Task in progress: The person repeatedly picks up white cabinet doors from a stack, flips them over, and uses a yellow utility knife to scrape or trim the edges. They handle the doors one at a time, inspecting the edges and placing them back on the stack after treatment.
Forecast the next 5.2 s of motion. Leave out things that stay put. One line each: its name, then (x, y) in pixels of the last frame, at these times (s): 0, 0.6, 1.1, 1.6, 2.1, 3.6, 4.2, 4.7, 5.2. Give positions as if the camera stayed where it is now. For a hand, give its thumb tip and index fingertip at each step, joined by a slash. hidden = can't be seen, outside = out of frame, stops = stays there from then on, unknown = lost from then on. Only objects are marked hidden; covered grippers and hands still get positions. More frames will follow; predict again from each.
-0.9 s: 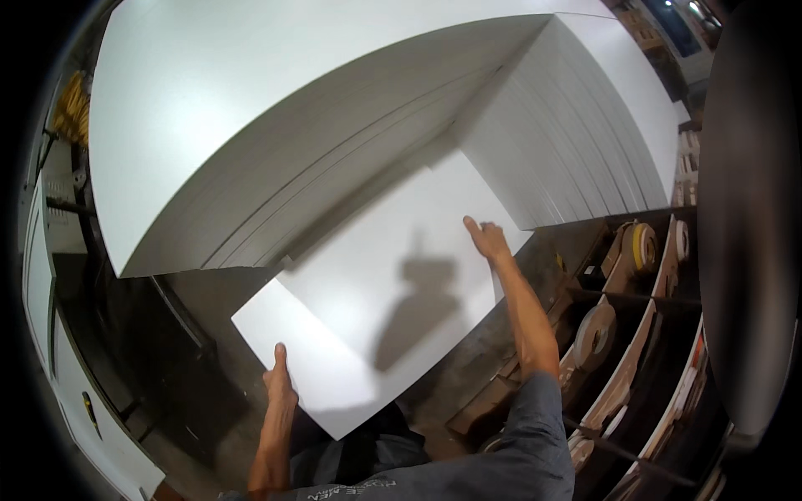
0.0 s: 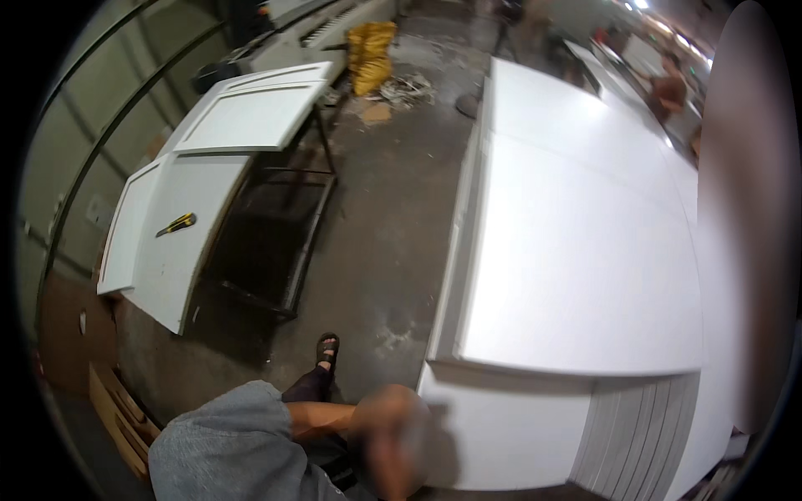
white cabinet door: (247, 119) (247, 119) (230, 135) (235, 53) (280, 108) (260, 129) (256, 130) (231, 130) (227, 129)
white cabinet door: (282, 78) (282, 78) (282, 78) (252, 144) (237, 171) hidden hidden hidden hidden
yellow and black utility knife: (178, 224) (178, 224) (178, 224) (178, 224) (178, 224) (178, 224) (178, 224) (178, 258) (218, 194)
left hand: (418, 410)/(407, 403) (266, 205)/(273, 207) (241, 165)/(250, 170) (188, 122)/(187, 125) (203, 122)/(195, 124) (189, 140)/(178, 155) (162, 238)/(146, 252) (176, 261)/(171, 273) (207, 197)/(200, 213)
right hand: (375, 444)/(381, 435) (305, 214)/(312, 212) (278, 141)/(262, 142) (260, 20)/(269, 17) (342, 79)/(344, 88) (314, 78)/(318, 83) (326, 80)/(329, 90) (288, 107)/(291, 110) (286, 108)/(282, 116)

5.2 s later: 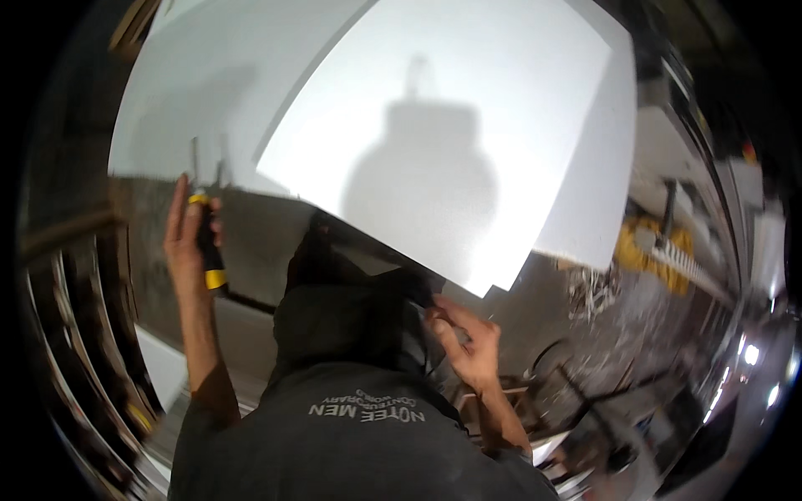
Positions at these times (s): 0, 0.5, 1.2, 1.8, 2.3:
yellow and black utility knife: (205, 225) (465, 314) (480, 308) (471, 292) (425, 261)
left hand: (195, 203)/(191, 178) (479, 329)/(477, 300) (497, 320)/(489, 294) (487, 302)/(474, 276) (444, 272)/(427, 243)
right hand: (444, 314)/(440, 292) (477, 222)/(463, 190) (474, 221)/(458, 190) (478, 219)/(462, 193) (481, 221)/(465, 195)

